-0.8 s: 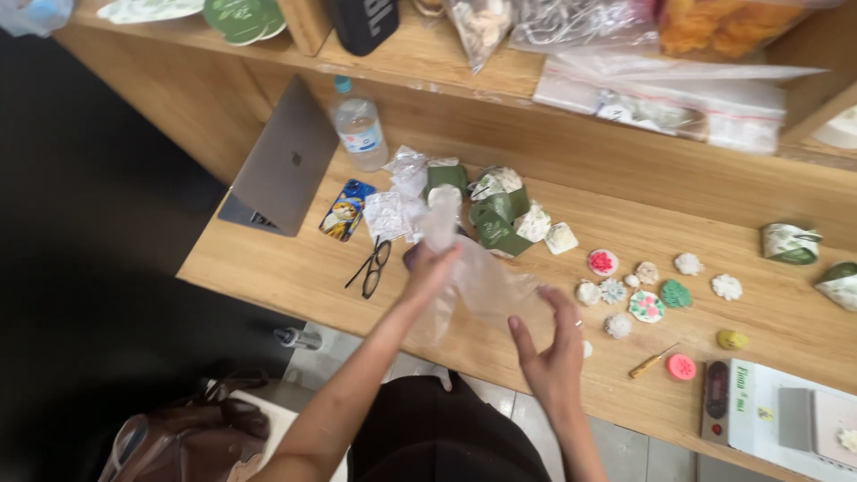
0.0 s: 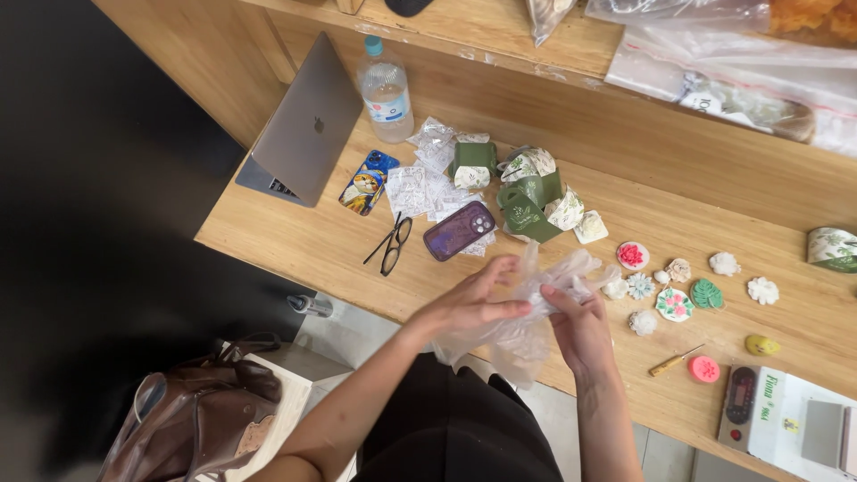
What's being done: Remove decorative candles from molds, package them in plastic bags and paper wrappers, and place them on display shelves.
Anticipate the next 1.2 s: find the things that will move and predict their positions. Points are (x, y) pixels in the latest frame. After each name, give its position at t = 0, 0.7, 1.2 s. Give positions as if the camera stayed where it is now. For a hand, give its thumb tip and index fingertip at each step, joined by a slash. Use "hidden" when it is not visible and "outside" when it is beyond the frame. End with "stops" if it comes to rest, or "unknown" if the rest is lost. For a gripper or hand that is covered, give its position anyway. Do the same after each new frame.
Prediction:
clear plastic bag: (525, 315) (329, 103) hidden
left hand: (526, 316)/(512, 258) (332, 112)/(314, 109) (356, 37)/(347, 27)
right hand: (548, 288)/(550, 273) (557, 321)/(552, 312) (532, 333)/(532, 323)

